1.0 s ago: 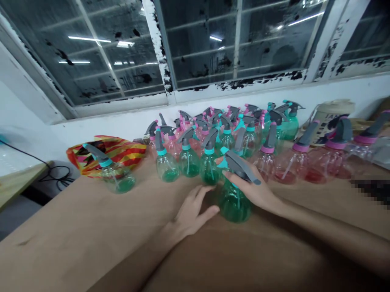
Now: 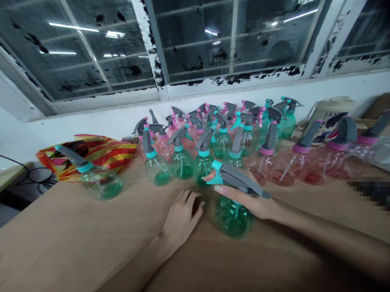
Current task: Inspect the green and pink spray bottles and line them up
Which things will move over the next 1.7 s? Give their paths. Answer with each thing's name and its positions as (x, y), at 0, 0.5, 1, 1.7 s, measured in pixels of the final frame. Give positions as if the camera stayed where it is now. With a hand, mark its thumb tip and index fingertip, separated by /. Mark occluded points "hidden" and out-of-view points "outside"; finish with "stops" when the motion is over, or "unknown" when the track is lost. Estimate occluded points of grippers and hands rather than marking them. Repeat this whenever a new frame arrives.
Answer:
left hand: (200, 203)/(202, 198) (202, 203)/(198, 190) stops

